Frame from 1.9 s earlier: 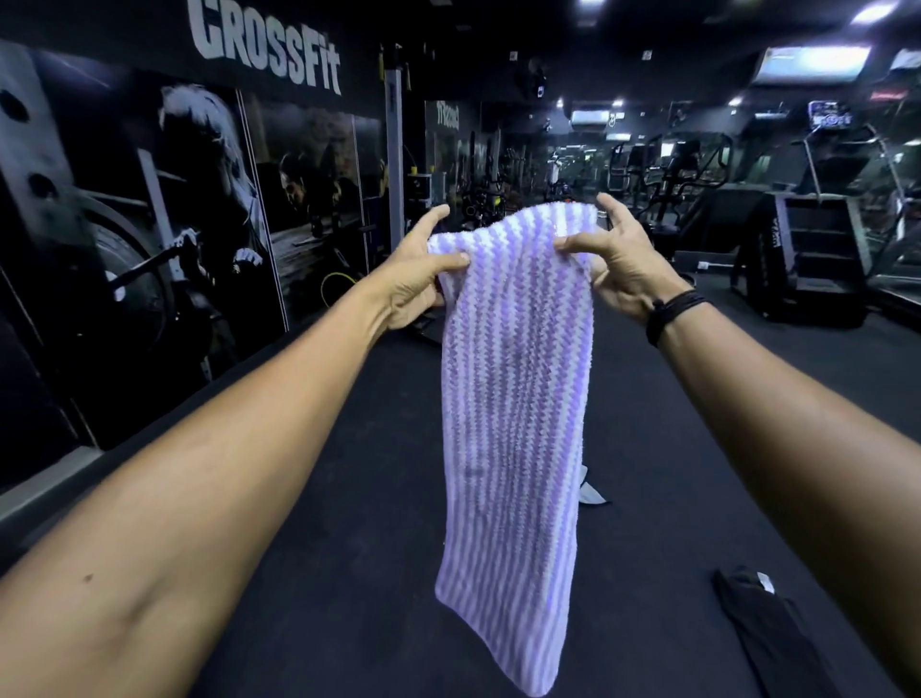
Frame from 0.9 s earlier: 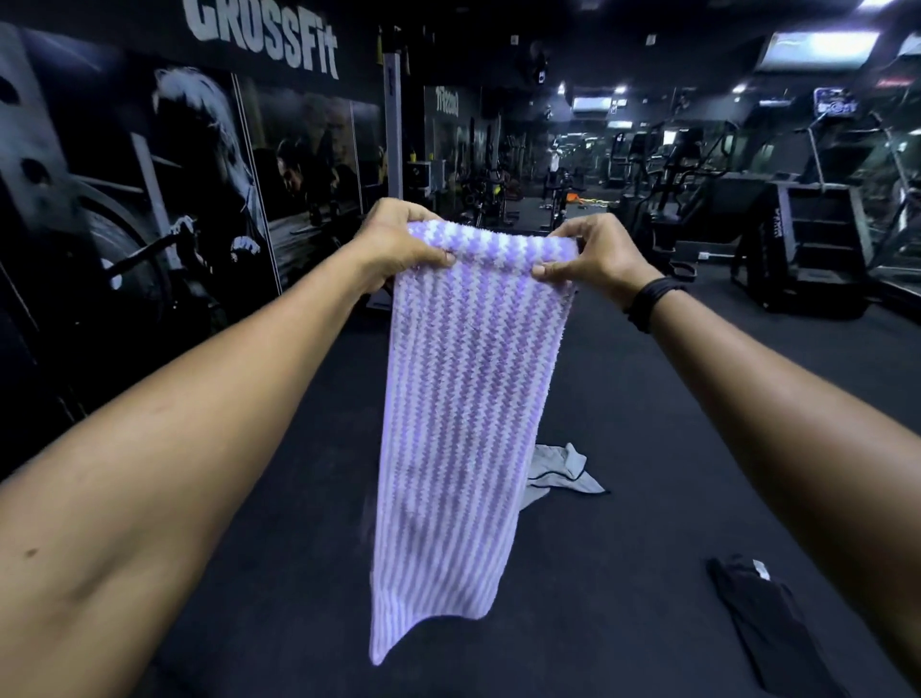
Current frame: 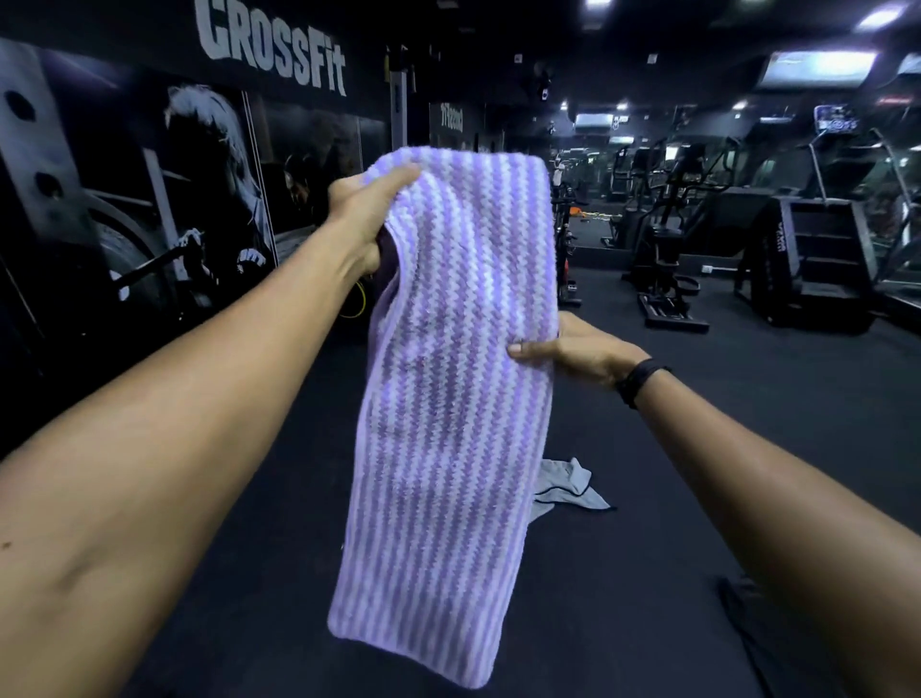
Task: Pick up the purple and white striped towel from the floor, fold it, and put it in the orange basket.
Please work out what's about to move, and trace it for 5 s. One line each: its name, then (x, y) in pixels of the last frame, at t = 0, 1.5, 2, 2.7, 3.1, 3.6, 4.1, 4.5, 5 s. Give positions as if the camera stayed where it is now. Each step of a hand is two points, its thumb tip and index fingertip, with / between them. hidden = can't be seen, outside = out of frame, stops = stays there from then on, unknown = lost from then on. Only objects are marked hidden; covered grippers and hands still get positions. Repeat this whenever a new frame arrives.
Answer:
purple and white striped towel: (453, 410) (478, 391) (496, 409) (496, 386) (491, 385) (532, 377) (503, 412) (513, 397) (505, 390)
left hand: (420, 174)/(412, 188) (433, 263)/(414, 244) (452, 320)/(443, 287) (457, 263)/(439, 255) (436, 238)/(432, 238) (471, 332)/(467, 321) (426, 292)/(438, 319) (456, 388)/(462, 311) (427, 295)/(433, 276)
right hand: (508, 346)/(497, 326) (533, 298)/(577, 257) (547, 301)/(551, 264) (571, 253)/(584, 249) (554, 286)/(548, 271) (575, 251)/(560, 253) (555, 320)/(592, 317) (567, 313)/(579, 303) (548, 340)/(546, 368)

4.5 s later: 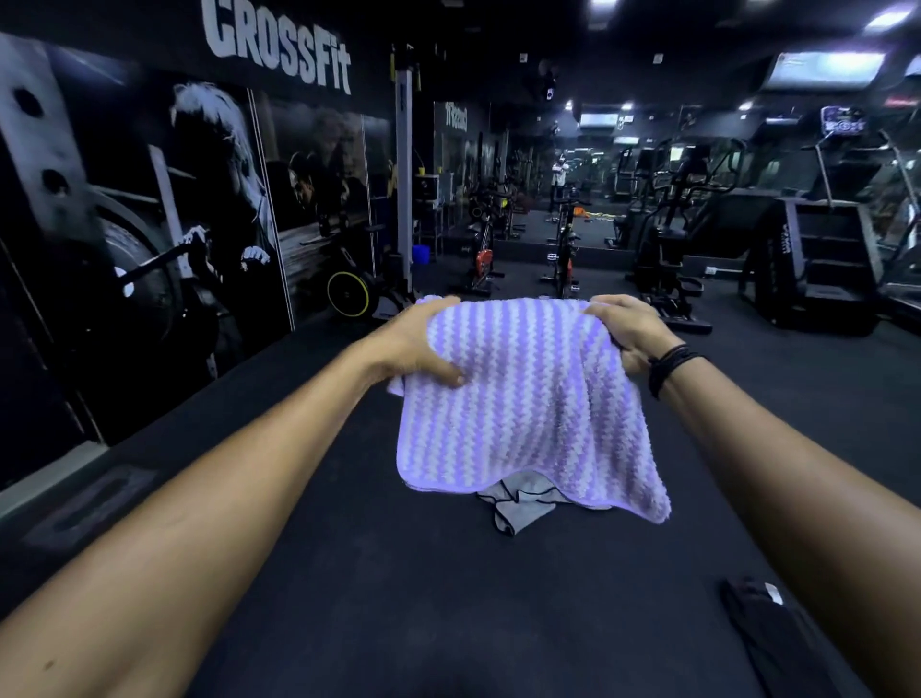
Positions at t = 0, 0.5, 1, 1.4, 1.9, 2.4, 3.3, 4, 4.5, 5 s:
purple and white striped towel: (518, 396) (510, 388) (511, 391) (483, 365) (558, 367) (694, 431) outside outside outside outside
left hand: (462, 386)/(468, 309) (433, 293)/(440, 274) (469, 219)/(465, 209) (436, 284)/(450, 283) (418, 258)/(419, 300) (551, 326)/(527, 343) outside outside outside outside
right hand: (573, 312)/(585, 303) (554, 339)/(551, 367) (563, 303)/(501, 311) (513, 312)/(481, 292) (545, 315)/(551, 309) (683, 348)/(705, 359) outside outside outside outside

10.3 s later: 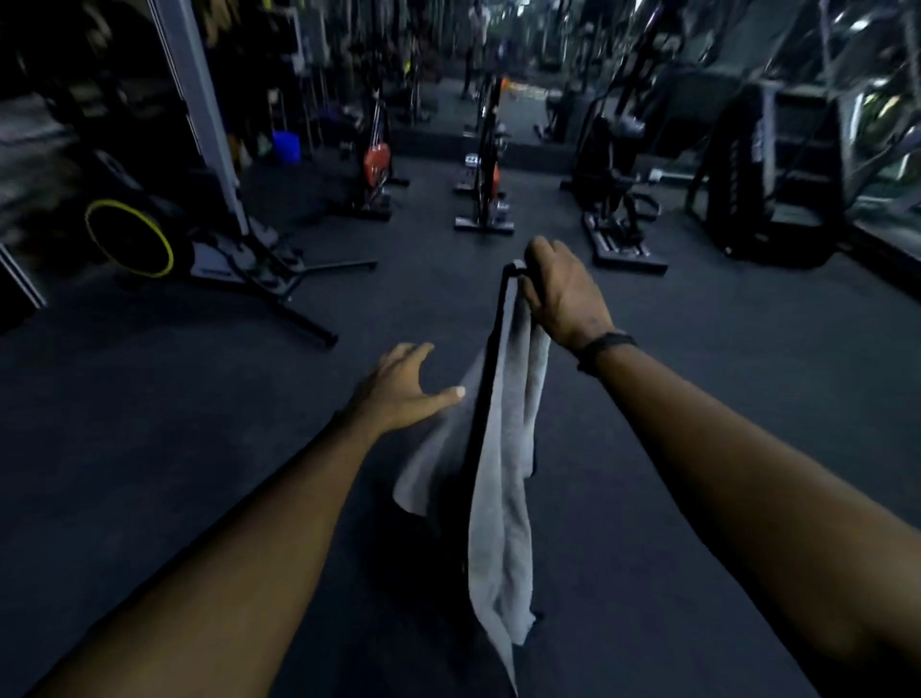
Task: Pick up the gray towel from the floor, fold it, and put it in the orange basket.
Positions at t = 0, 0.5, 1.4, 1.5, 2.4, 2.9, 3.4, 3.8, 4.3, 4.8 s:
gray towel with black trim: (499, 461) (537, 313) (455, 353) (453, 344) (453, 327) (469, 352) (459, 359) (440, 281) (396, 347) (459, 311)
left hand: (465, 382)/(431, 335) (564, 236)/(524, 213) (480, 34)/(504, 46) (476, 12)/(498, 23) (481, 42)/(456, 136) (453, 105)/(452, 127) outside/(395, 42) outside/(394, 20) outside (272, 64)/(284, 90)
right hand: (528, 266)/(537, 262) (602, 22)/outside (511, 176)/(558, 206) (484, 227)/(528, 233) (518, 34)/(504, 56) (505, 108)/(531, 121) (543, 207)/(537, 219) (517, 194)/(547, 155) (429, 273)/(440, 265) (557, 78)/(553, 128)

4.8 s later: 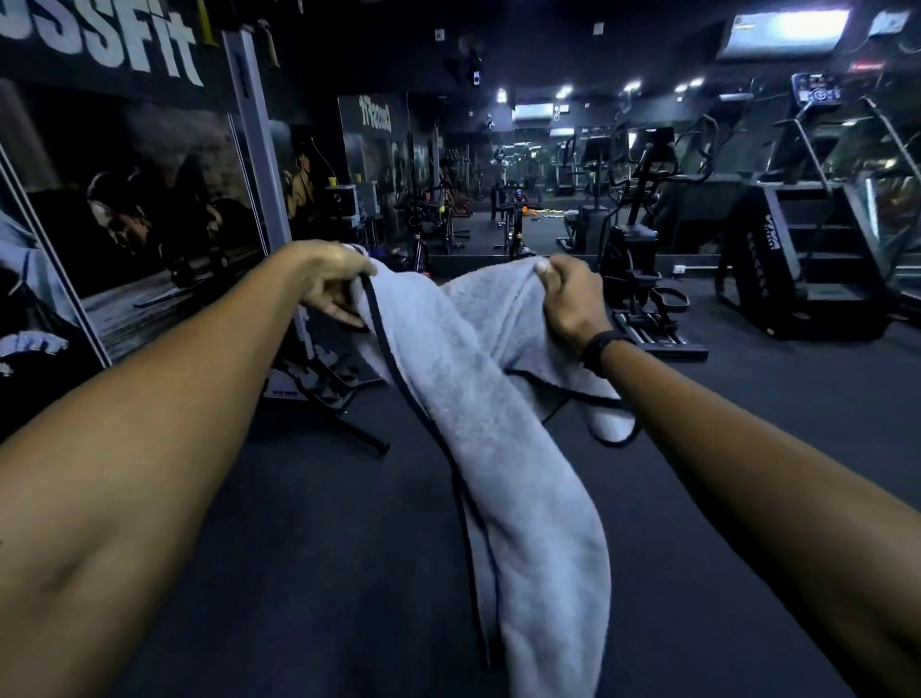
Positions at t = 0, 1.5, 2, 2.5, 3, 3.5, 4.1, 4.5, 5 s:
gray towel with black trim: (497, 417) (480, 438) (467, 396) (473, 452) (537, 436) (506, 455) (471, 446) (455, 464) (471, 444)
left hand: (368, 274)/(374, 287) (427, 268)/(424, 267) (445, 224)/(461, 221) (428, 280)/(444, 363) (459, 414)/(458, 428) (377, 308)/(356, 260) (272, 248)/(278, 232) (299, 263)/(285, 247) (262, 250)/(248, 245)
right hand: (547, 259)/(548, 289) (558, 350)/(554, 350) (470, 383)/(459, 379) (519, 250)/(485, 263) (572, 210)/(554, 221) (608, 338)/(639, 311) (635, 292)/(648, 292) (662, 264)/(659, 253) (689, 255)/(679, 245)

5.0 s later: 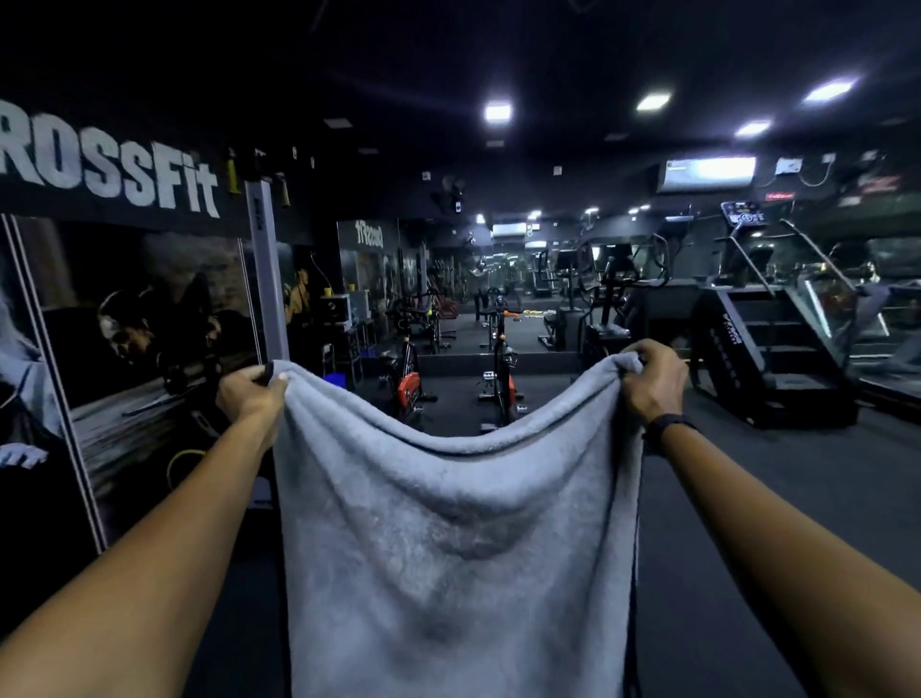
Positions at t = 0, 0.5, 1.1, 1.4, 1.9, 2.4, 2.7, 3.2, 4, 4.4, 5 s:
gray towel with black trim: (460, 547) (471, 527) (482, 573) (477, 579) (480, 543) (455, 520) (478, 538) (488, 500) (518, 522) (501, 514) (537, 474)
left hand: (279, 374)/(266, 370) (265, 351)/(253, 351) (324, 361)/(325, 367) (438, 362)/(434, 371) (468, 391)/(464, 369) (401, 342)/(395, 325) (361, 369)/(345, 362) (375, 347)/(376, 366) (446, 406)/(431, 405) (423, 395)/(406, 396) (433, 482)/(502, 501)
right hand: (632, 371)/(624, 363) (685, 362)/(682, 358) (615, 364)/(625, 353) (526, 373)/(529, 379) (505, 365)/(497, 374) (523, 482)/(547, 455) (543, 399)/(561, 385) (542, 349)/(544, 333) (568, 350)/(574, 348) (578, 384)/(585, 377) (546, 326)/(557, 333)

